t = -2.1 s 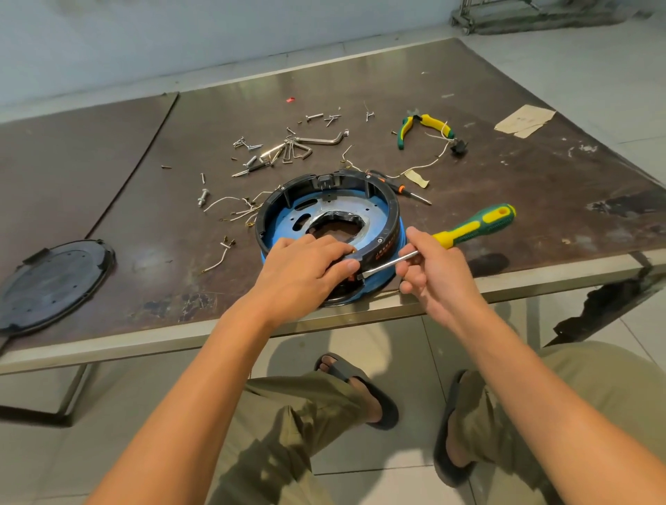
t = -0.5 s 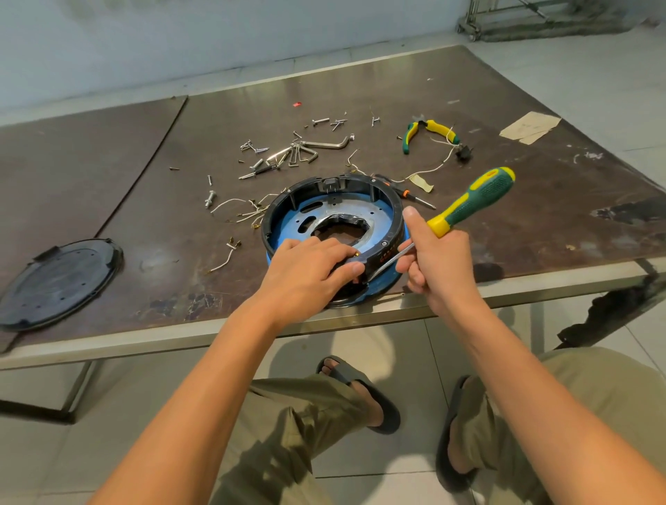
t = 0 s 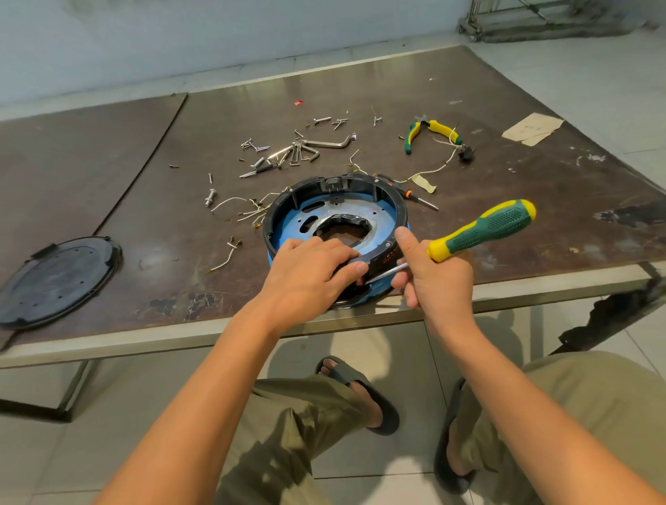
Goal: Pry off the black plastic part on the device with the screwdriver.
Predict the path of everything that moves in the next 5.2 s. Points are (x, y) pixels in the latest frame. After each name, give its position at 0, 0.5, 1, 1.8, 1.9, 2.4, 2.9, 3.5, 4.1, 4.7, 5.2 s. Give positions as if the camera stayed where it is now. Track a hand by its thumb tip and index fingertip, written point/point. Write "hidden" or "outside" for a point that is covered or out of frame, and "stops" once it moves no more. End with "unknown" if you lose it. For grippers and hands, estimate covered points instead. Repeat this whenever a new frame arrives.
green and yellow screwdriver: (447, 246) (443, 256) (499, 246) (465, 256) (458, 253) (407, 266) (469, 233) (480, 233) (465, 238) (447, 217) (463, 233)
round blue and black appliance base: (336, 238) (336, 238) (338, 232) (340, 221) (341, 221) (339, 218) (342, 216) (347, 219) stops
black and red rocker switch: (360, 280) (360, 280) (360, 280) (360, 280) (360, 280) (381, 238) (422, 227) (472, 213) stops
left hand: (367, 258)/(366, 263) (366, 255)/(366, 264) (369, 245)/(365, 259) (368, 223)/(372, 234) (365, 222)/(371, 229) (366, 214)/(371, 226) (376, 241)/(358, 217) (371, 249)/(360, 230) (373, 253)/(364, 232) (368, 263)/(366, 237) (366, 259)/(368, 227)
right hand: (402, 229)/(402, 269) (406, 240)/(396, 268) (470, 218)/(438, 234) (449, 243)/(454, 244) (422, 242)/(444, 243) (376, 249)/(397, 254) (431, 218)/(452, 222) (434, 221)/(428, 237) (422, 221)/(415, 237) (406, 216)/(403, 234) (426, 211)/(415, 234)

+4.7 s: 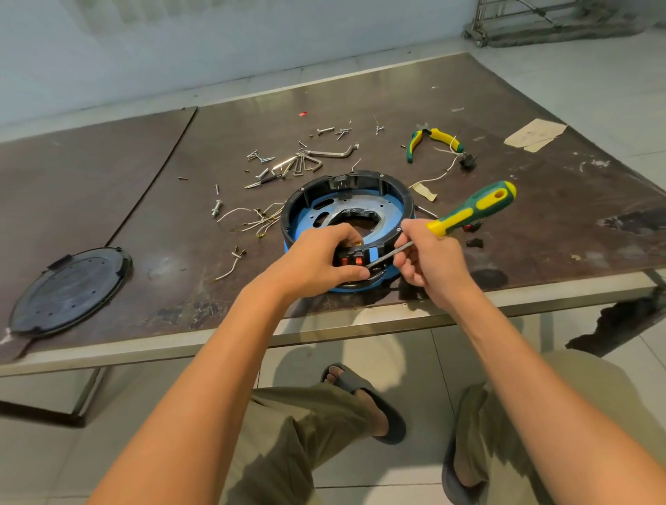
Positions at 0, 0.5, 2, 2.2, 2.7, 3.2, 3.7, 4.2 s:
green and yellow screwdriver: (443, 226) (458, 243) (459, 252) (456, 247) (453, 252) (444, 241) (436, 244) (436, 247)
left hand: (366, 272)/(364, 246) (365, 268)/(366, 237) (365, 254)/(369, 243) (366, 254)/(369, 248) (366, 253)/(370, 252) (367, 251)/(368, 247) (367, 248)/(365, 249) (368, 246)/(357, 259)
right hand: (404, 226)/(400, 244) (422, 220)/(411, 243) (419, 224)/(407, 253) (415, 220)/(404, 249) (413, 224)/(402, 254) (406, 226)/(398, 253) (399, 230)/(390, 256) (401, 230)/(392, 257)

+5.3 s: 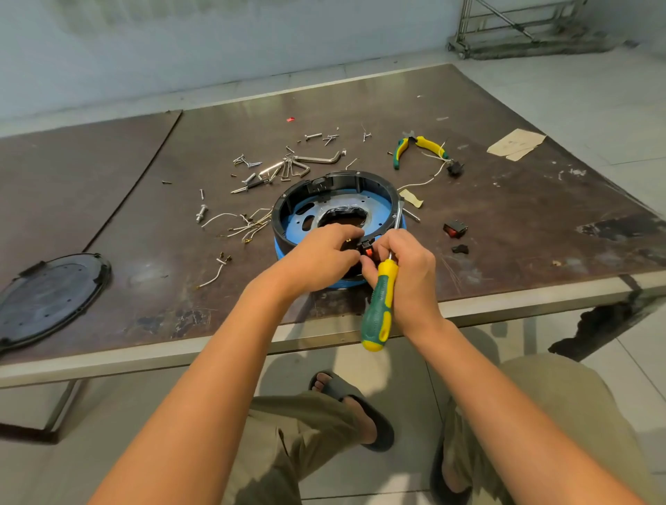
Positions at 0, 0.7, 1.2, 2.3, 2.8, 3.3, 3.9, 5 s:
green and yellow screwdriver: (387, 274) (458, 249) (467, 248) (448, 240) (441, 247) (433, 246) (443, 253) (428, 246)
round blue and black appliance base: (337, 229) (338, 228) (337, 228) (338, 229) (342, 234) (347, 237) stops
black and red rocker switch: (367, 249) (416, 237) (453, 229) stops
left hand: (356, 251)/(362, 226) (365, 254)/(357, 231) (364, 249)/(366, 220) (356, 253)/(355, 237) (353, 263)/(355, 247) stops
right hand: (366, 259)/(384, 263) (426, 230)/(447, 238) (419, 222)/(379, 238) (434, 228)/(427, 225) (425, 229)/(418, 237) (422, 227)/(409, 225) (428, 233)/(414, 232) (417, 225)/(406, 228)

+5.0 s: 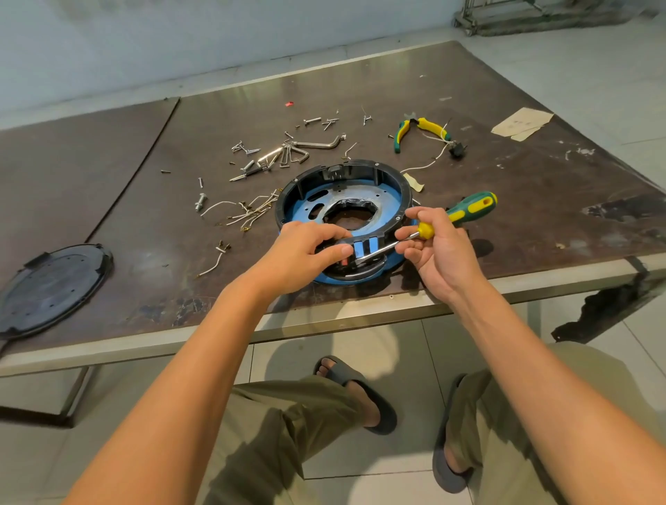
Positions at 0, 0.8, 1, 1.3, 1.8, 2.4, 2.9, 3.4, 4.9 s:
green and yellow screwdriver: (427, 230) (428, 239) (464, 226) (462, 243) (387, 242) (465, 222) (443, 223) (445, 230) (438, 226)
round blue and black appliance base: (346, 222) (344, 221) (344, 221) (334, 212) (336, 213) (336, 211) (335, 213) (342, 215) (343, 215)
black and red rocker switch: (344, 261) (344, 261) (344, 261) (344, 261) (360, 238) hidden hidden hidden hidden
left hand: (348, 245)/(355, 238) (348, 240)/(354, 248) (349, 239)/(351, 247) (356, 218)/(355, 234) (356, 213)/(357, 230) (348, 229)/(342, 214) (337, 233)/(349, 219) (337, 241)/(349, 225) (338, 238)/(356, 229)
right hand: (415, 209)/(404, 213) (418, 218)/(408, 217) (454, 201)/(446, 196) (429, 218)/(417, 221) (363, 247)/(367, 237) (448, 239)/(444, 205) (437, 199)/(422, 213) (435, 219)/(429, 227) (431, 210)/(430, 218)

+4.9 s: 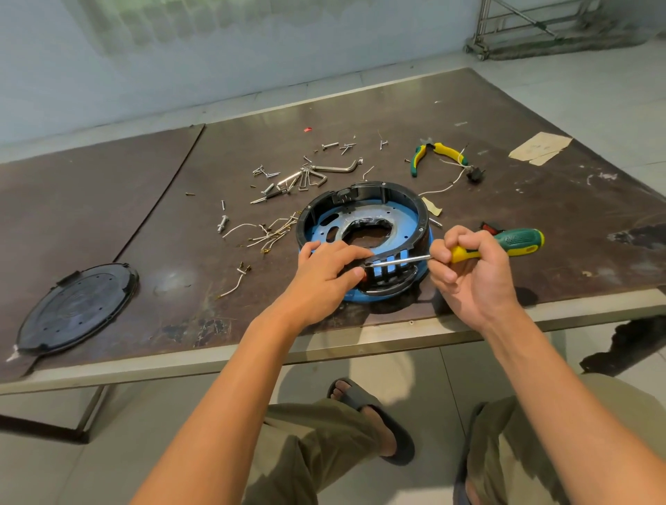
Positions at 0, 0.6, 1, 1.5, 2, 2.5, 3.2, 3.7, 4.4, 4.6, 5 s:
green and yellow screwdriver: (460, 253) (455, 256) (453, 253) (447, 252) (444, 260) (453, 268) (513, 242) (394, 281) (468, 261) (485, 254) (436, 260)
black and red rocker switch: (362, 279) (362, 279) (362, 279) (362, 279) (362, 279) (362, 279) (362, 279) (366, 283) (429, 248) (457, 244) (455, 242)
left hand: (358, 263)/(377, 254) (357, 262)/(376, 254) (359, 262)/(378, 254) (358, 261)/(379, 259) (358, 262)/(377, 260) (359, 261)/(377, 264) (364, 259)/(376, 260) (365, 257)/(376, 251) (355, 255)/(376, 254) (351, 268)/(372, 260) (374, 266)/(376, 238)
right hand: (453, 236)/(453, 246) (449, 239)/(451, 248) (447, 237)/(449, 245) (440, 238)/(443, 244) (435, 244)/(439, 252) (446, 252)/(448, 259) (503, 218)/(495, 226) (380, 287)/(383, 279) (434, 253)/(442, 254) (461, 244)/(468, 232) (414, 258)/(409, 242)

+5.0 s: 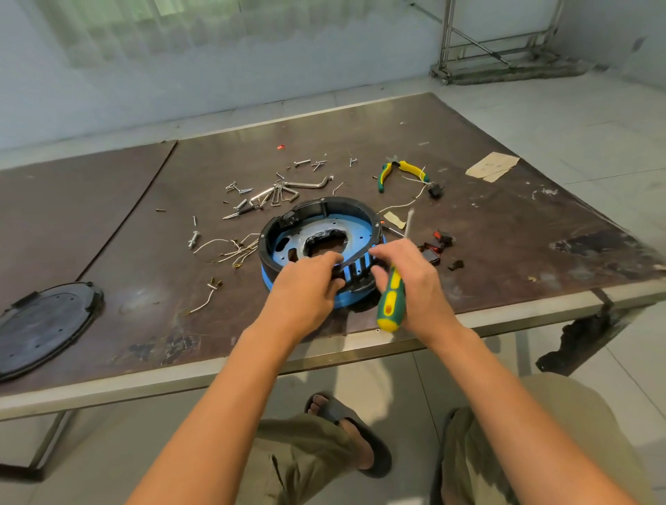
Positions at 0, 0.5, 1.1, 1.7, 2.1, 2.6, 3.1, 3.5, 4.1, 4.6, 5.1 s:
green and yellow screwdriver: (398, 271) (399, 269) (389, 281) (397, 276) (400, 274) (422, 312) (400, 326) (393, 293) (388, 358) (383, 264) (389, 357)
round blue and black appliance base: (322, 252) (324, 260) (307, 268) (319, 262) (322, 262) (312, 262) stops
left hand: (341, 277)/(343, 251) (316, 299)/(316, 277) (351, 292)/(347, 261) (365, 274)/(324, 272) (327, 298)/(327, 277) (329, 292)/(332, 259) (340, 298)/(340, 274) (331, 266)/(340, 266) (331, 265)/(339, 269) (336, 271)/(339, 270) (337, 273)/(342, 266)
right hand: (378, 269)/(373, 255) (375, 274)/(370, 261) (360, 284)/(362, 282) (368, 267)/(367, 256) (371, 267)/(371, 253) (371, 284)/(360, 313) (371, 306)/(367, 324) (365, 284)/(361, 308) (366, 333)/(360, 352) (358, 268)/(367, 290) (362, 328)/(360, 351)

